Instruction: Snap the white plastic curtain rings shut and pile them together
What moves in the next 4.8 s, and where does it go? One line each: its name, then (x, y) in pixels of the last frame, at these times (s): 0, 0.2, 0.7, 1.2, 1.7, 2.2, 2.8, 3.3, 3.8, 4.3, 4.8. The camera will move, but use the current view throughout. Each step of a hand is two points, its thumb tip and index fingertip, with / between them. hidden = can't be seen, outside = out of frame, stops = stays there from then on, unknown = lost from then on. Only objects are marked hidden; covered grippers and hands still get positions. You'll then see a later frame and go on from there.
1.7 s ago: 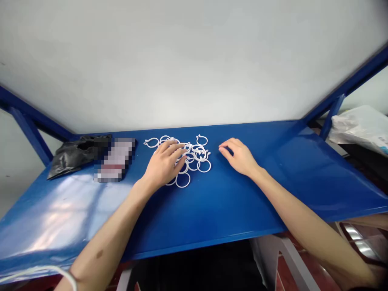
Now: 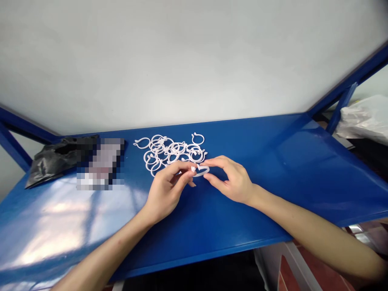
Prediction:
white plastic curtain ring: (201, 171) (200, 173) (198, 180) (241, 151) stops
white plastic curtain ring: hidden hidden hidden hidden (198, 156) (199, 157) (200, 164) (197, 168) (198, 177) (241, 149) (243, 148)
left hand: (194, 171)/(197, 169) (193, 171)/(196, 169) (193, 176)/(199, 177) (187, 165)/(189, 155) (190, 166)/(192, 156) (191, 167)/(194, 159) (193, 167)/(193, 165) (191, 165)/(192, 166) (192, 171)/(195, 177) (194, 167)/(203, 158) (193, 166)/(197, 165)
right hand: (206, 176)/(203, 165) (207, 173)/(203, 169) (205, 181)/(199, 184) (240, 145)/(241, 148) (202, 164)/(197, 156) (203, 163)/(204, 162) (199, 171)/(202, 172) (202, 168)/(200, 161) (204, 179)/(197, 181) (242, 143)/(241, 137) (208, 161)/(198, 153)

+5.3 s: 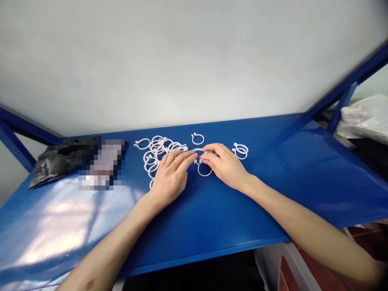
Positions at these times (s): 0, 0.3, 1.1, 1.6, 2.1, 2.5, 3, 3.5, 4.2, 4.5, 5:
white plastic curtain ring: (199, 157) (204, 162) (199, 181) (237, 150) (233, 151) stops
white plastic curtain ring: (205, 169) (205, 169) (205, 169) (205, 169) (203, 169) (203, 171) (195, 176) (197, 174) (238, 145) (234, 147) (234, 147)
white plastic curtain ring: hidden hidden (208, 158) (208, 158) (208, 158) (208, 158) (208, 158) (208, 158) (208, 158) (207, 160) (200, 172)
left hand: (183, 166)/(198, 155) (186, 169)/(197, 154) (191, 175)/(202, 177) (190, 168)/(194, 163) (191, 170)/(196, 167) (194, 171)/(195, 165) (196, 177)/(203, 170) (197, 177)/(202, 163) (192, 172)/(197, 166) (193, 172)/(197, 167) (197, 177)/(201, 171)
right hand: (203, 160)/(199, 159) (208, 158)/(203, 155) (207, 180)/(201, 185) (239, 143)/(237, 145) (205, 173)/(203, 162) (207, 163)/(209, 166) (203, 180)/(200, 181) (204, 173)/(199, 174) (235, 138)/(234, 138) (218, 160)/(209, 159) (204, 179)/(201, 180)

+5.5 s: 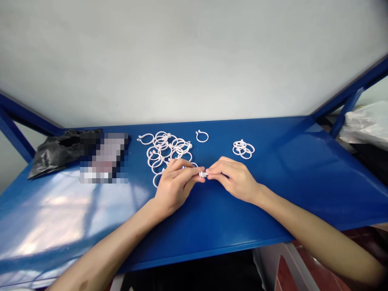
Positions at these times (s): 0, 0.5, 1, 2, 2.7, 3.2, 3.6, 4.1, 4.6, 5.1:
white plastic curtain ring: (203, 174) (209, 172) (244, 144) (241, 143) (241, 143) hidden hidden hidden hidden hidden
white plastic curtain ring: (193, 167) (194, 168) (196, 169) (203, 172) (209, 169) (253, 141) stops
white plastic curtain ring: (202, 137) (202, 137) (202, 137) (202, 137) (202, 137) (202, 137) (202, 137) (203, 142) (205, 169) (206, 177)
left hand: (203, 174)/(204, 170) (202, 173)/(205, 164) (198, 175)/(203, 169) (199, 169)/(202, 162) (199, 169)/(205, 158) (194, 167)/(200, 163) (196, 168)/(203, 165) (193, 162)/(197, 157) (198, 168)/(202, 167) (201, 175)/(206, 171)
right hand: (210, 174)/(208, 176) (212, 167)/(207, 168) (240, 139)/(241, 134) (208, 175)/(204, 174) (212, 167)/(207, 166) (255, 137)/(252, 137) (251, 131)/(247, 131) (203, 148)/(203, 147) (214, 170)/(213, 155) (212, 179)/(206, 180)

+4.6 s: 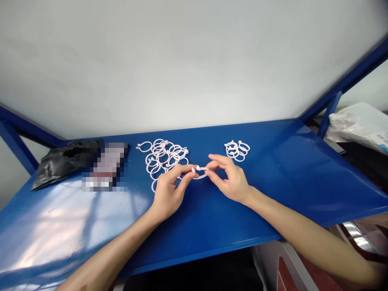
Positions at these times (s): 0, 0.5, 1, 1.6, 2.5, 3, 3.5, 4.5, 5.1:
white plastic curtain ring: (199, 172) (201, 179) (199, 175) (244, 146) (243, 148) (243, 148) (243, 148) hidden hidden
white plastic curtain ring: hidden hidden hidden hidden (202, 172) (201, 171) (201, 175) (243, 142) (241, 143)
left hand: (193, 172)/(197, 171) (197, 178)/(201, 175) (195, 175)/(200, 169) (177, 163)/(177, 165) (193, 178)/(198, 180) (195, 182)/(202, 182) (196, 176)/(200, 171) (200, 184)/(200, 175) (198, 179)/(200, 177)
right hand: (208, 173)/(207, 158) (207, 182)/(201, 183) (205, 176)/(198, 175) (246, 144)/(245, 145) (205, 171)/(201, 170) (202, 173)/(202, 175) (205, 176)/(204, 178) (247, 137)/(245, 139) (208, 178)/(203, 164)

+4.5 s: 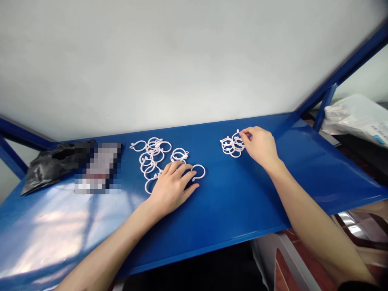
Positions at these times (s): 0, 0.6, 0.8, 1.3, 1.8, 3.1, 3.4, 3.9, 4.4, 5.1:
white plastic curtain ring: (198, 171) (198, 170) (197, 172) (195, 171) (196, 179) (238, 140) (238, 139) (239, 142) (239, 142) hidden
white plastic curtain ring: (179, 154) (179, 154) (179, 154) (179, 154) (179, 154) (179, 154) (178, 157) (191, 170) (197, 175) (209, 164)
left hand: (196, 182)/(196, 173) (194, 177)/(196, 174) (194, 175)/(194, 174) (190, 172)/(192, 172) (189, 177)/(193, 182) (177, 165)/(179, 161) (176, 163)/(174, 164) (184, 166)/(181, 170) (192, 174)/(192, 179) (191, 173)/(192, 168)
right hand: (242, 133)/(240, 136) (203, 175)/(199, 162) (200, 181)/(193, 175) (205, 175)/(196, 170) (204, 179)/(195, 181) (244, 138)/(244, 138) (241, 136)/(243, 137) (199, 177)/(198, 168) (200, 177)/(197, 179) (210, 162)/(208, 163)

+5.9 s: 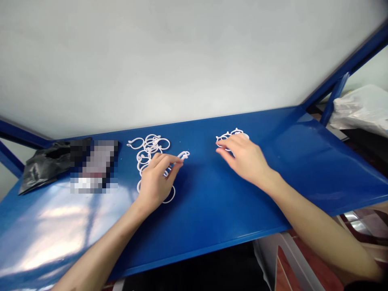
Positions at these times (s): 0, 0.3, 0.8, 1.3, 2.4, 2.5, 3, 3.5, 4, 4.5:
white plastic curtain ring: (181, 157) (195, 167) (194, 178) (227, 146) (223, 153) stops
white plastic curtain ring: hidden hidden hidden (170, 168) (194, 173) (194, 176) (193, 178) (232, 142) (231, 145) (231, 145)
white plastic curtain ring: hidden hidden hidden hidden (164, 144) (164, 144) (164, 144) (164, 144) (166, 147) (189, 166)
left hand: (179, 163)/(180, 164) (190, 170)/(189, 164) (188, 174)/(192, 176) (176, 165)/(172, 158) (189, 170)/(189, 166) (190, 171)/(190, 172) (188, 176)/(195, 174) (164, 154)/(163, 146) (165, 157)/(163, 159) (193, 176)/(192, 177)
right hand: (218, 149)/(217, 145) (201, 168)/(199, 164) (199, 181)/(192, 181) (226, 141)/(225, 142) (199, 174)/(193, 170) (200, 176)/(193, 175) (200, 182)/(192, 184) (231, 138)/(229, 138) (235, 135)/(235, 135) (197, 172)/(195, 167)

